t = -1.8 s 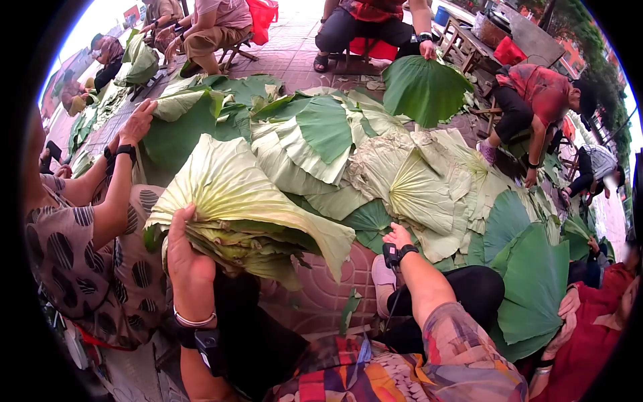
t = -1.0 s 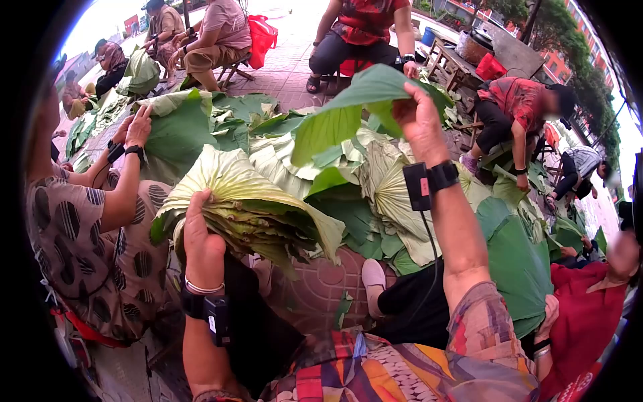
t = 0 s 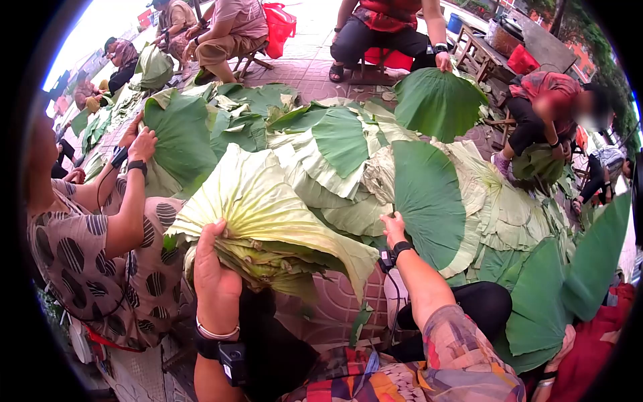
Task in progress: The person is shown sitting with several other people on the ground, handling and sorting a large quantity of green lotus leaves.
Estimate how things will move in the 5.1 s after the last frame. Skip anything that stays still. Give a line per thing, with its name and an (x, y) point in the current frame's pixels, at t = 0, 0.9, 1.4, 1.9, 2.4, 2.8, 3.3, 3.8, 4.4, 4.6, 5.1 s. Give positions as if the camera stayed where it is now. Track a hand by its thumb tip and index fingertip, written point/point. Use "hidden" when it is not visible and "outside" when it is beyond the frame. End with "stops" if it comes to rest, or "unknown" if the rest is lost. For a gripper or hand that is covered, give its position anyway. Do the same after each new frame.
stack of pale folded lotus leaves: (263, 219) (253, 230) (256, 235) (256, 222) (241, 212) (249, 224) (249, 232) (252, 220) (248, 214) (246, 222) (253, 232)
green fan-shaped lotus leaf: (427, 201) (428, 180) (428, 180) (428, 180) (428, 180) (428, 180) hidden hidden hidden hidden hidden
green lotus leaf with pale folded flap: hidden (389, 79) (449, 206) (399, 235) (399, 235) (399, 235) (399, 235) hidden hidden hidden hidden
folded green lotus leaf: hidden hidden hidden hidden (339, 188) (330, 74) (435, 188) (433, 232) stops
curled lotus leaf with pale underside: hidden hidden hidden hidden hidden hidden hidden hidden (338, 119) (382, 65) (448, 148)
left hand: (218, 220)/(224, 206) (214, 221)/(221, 211) (214, 227)/(220, 218) (218, 224)/(225, 212) (214, 226)/(217, 213) (216, 221)/(224, 211) (214, 224)/(224, 215) (222, 222)/(229, 210) (211, 223)/(220, 210) (212, 224)/(220, 213) (217, 223)/(224, 216)
right hand: (381, 214)/(392, 212) (448, 15)/(442, 13) (485, 161)/(483, 160) (385, 189)/(388, 185) (345, 171)/(346, 171) outside (482, 152)/(482, 151) (371, 184)/(374, 186) (363, 74)/(359, 74) outside (492, 90)/(492, 92)

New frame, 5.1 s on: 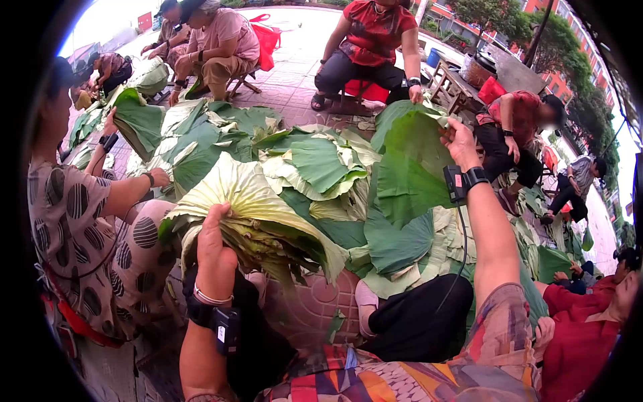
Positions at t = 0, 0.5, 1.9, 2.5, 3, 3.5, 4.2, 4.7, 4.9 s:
stack of pale folded lotus leaves: (251, 213) (252, 206) (250, 214) (249, 202) (244, 201) (248, 212) (253, 204) (248, 205) (247, 211)
curled lotus leaf with pale underside: (412, 166) (399, 194) (399, 194) hidden hidden hidden hidden hidden hidden
folded green and pale lotus leaf: hidden hidden (390, 141) (379, 177) stops
large green lotus leaf with cream flap: hidden hidden hidden hidden hidden (345, 100) (349, 168) stops
dark green ribbed lotus leaf: hidden (311, 209) (311, 209) (311, 209) (311, 209) (311, 209) (315, 215) (311, 209) (315, 175)
left hand: (223, 202)/(229, 199) (221, 204)/(225, 197) (214, 208)/(217, 201) (216, 205)/(218, 197) (213, 205)/(219, 196) (217, 204)/(224, 197) (216, 208)/(219, 199) stops
right hand: (448, 114)/(449, 116) (342, 209)/(345, 201) (425, 168)/(434, 166) (343, 227)/(358, 219) (358, 214)/(362, 208) (418, 101)/(418, 86) (347, 237)/(353, 236) (349, 216)/(351, 218) (347, 154)/(348, 156)

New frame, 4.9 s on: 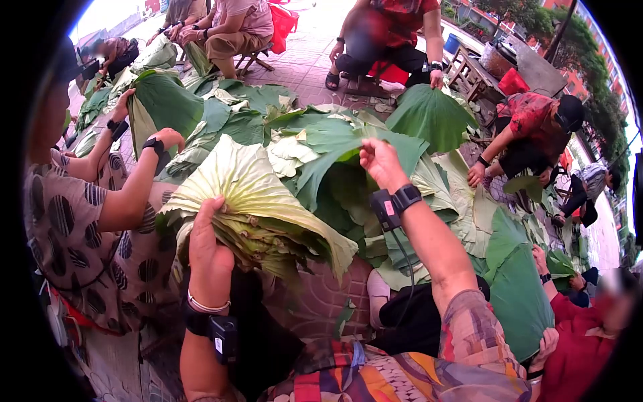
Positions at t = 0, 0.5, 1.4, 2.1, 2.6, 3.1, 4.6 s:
dark green ribbed lotus leaf: (332, 161) (373, 33) (431, 196) (431, 196) (431, 196) (431, 196) hidden
broad gray-green lotus leaf: hidden hidden (323, 201) (331, 191) (378, 109) (404, 90) hidden
right hand: (367, 139)/(369, 141) (443, 82)/(445, 82) (345, 207)/(340, 215) (351, 199)/(346, 198) (416, 61)/(412, 56) (430, 158)/(431, 140) (417, 192)/(418, 194)

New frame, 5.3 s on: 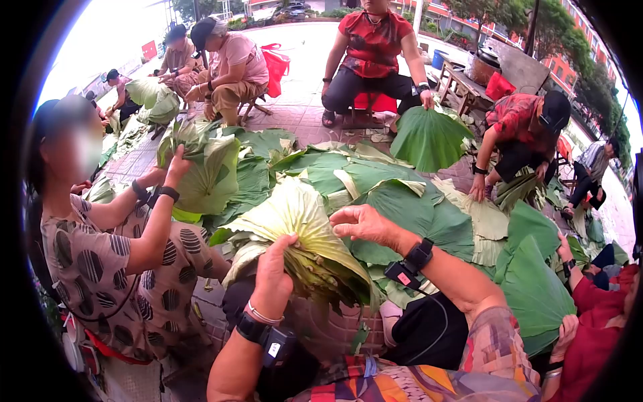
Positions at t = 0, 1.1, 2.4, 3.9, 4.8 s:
stack of pale folded lotus leaves: (299, 236) (318, 250) (291, 252) (277, 254) (285, 255)
green lotus leaf with pale underside: hidden (369, 231) (396, 214) stops
left hand: (292, 234)/(295, 230) (334, 254)/(335, 252) (318, 245)/(318, 240) (309, 245)/(313, 245) (309, 244)/(306, 240)
right hand: (337, 227)/(333, 220) (373, 197)/(372, 203) (332, 262)/(318, 235) (323, 247)/(317, 237) (360, 204)/(352, 196)

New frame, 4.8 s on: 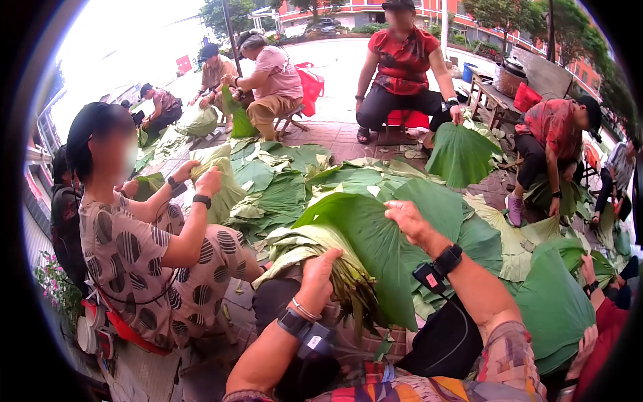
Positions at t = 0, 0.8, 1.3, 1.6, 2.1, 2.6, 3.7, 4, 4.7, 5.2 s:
stack of pale folded lotus leaves: (316, 256) (327, 251) (316, 250) (320, 250) (325, 245) (323, 247) (319, 250) stops
large green lotus leaf: (367, 236) (419, 222) (419, 222) (419, 222) (419, 222) hidden hidden hidden hidden hidden
green lotus leaf with curled edge: hidden hidden hidden (351, 237) (394, 195) (406, 265) (406, 265) (406, 265) hidden hidden
bright green lotus leaf: hidden hidden hidden hidden hidden hidden (386, 215) (404, 218) (407, 212) hidden
green lotus leaf with pale edge: hidden hidden hidden hidden hidden hidden hidden hidden (345, 244) (374, 227)
right hand: (389, 212)/(381, 204) (400, 210)/(397, 203) (358, 264)/(349, 247) (363, 255)/(350, 245) (430, 188)/(423, 178) (395, 216)/(393, 206) (426, 195)/(420, 188) (438, 197)/(443, 190) (357, 260)/(348, 246) (405, 201)/(398, 195)

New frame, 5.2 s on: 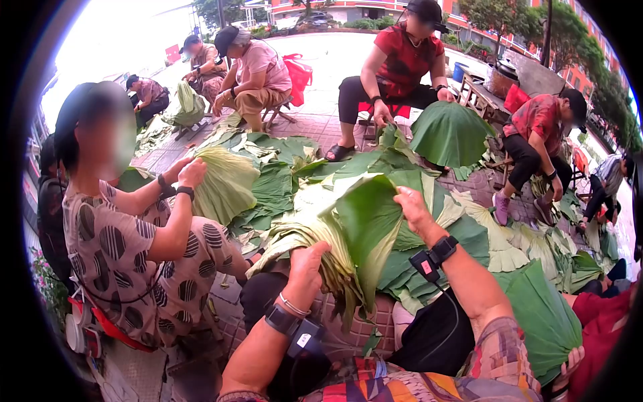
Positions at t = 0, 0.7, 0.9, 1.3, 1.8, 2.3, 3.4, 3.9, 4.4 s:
stack of pale folded lotus leaves: (306, 246) (307, 242) (306, 242) (303, 239) (306, 243) (313, 240) (306, 233) (308, 236) (315, 239)
green lotus leaf with pale edge: (364, 221) (404, 207) (404, 207) (404, 207) (404, 207) hidden hidden hidden hidden
green lotus leaf with curled pale tip: hidden hidden hidden hidden (350, 245) (396, 208) (400, 197) (400, 197) hidden
green lotus leaf with pale folded tip: hidden hidden hidden hidden hidden hidden (336, 240) (352, 251) (395, 213)
right hand: (395, 196)/(388, 190) (363, 230)/(358, 225) (344, 262)/(338, 243) (350, 267)/(336, 243) (363, 246)/(347, 238) (431, 195)/(432, 185) (350, 255)/(336, 233) (366, 224)/(350, 213) (440, 186)/(438, 177)

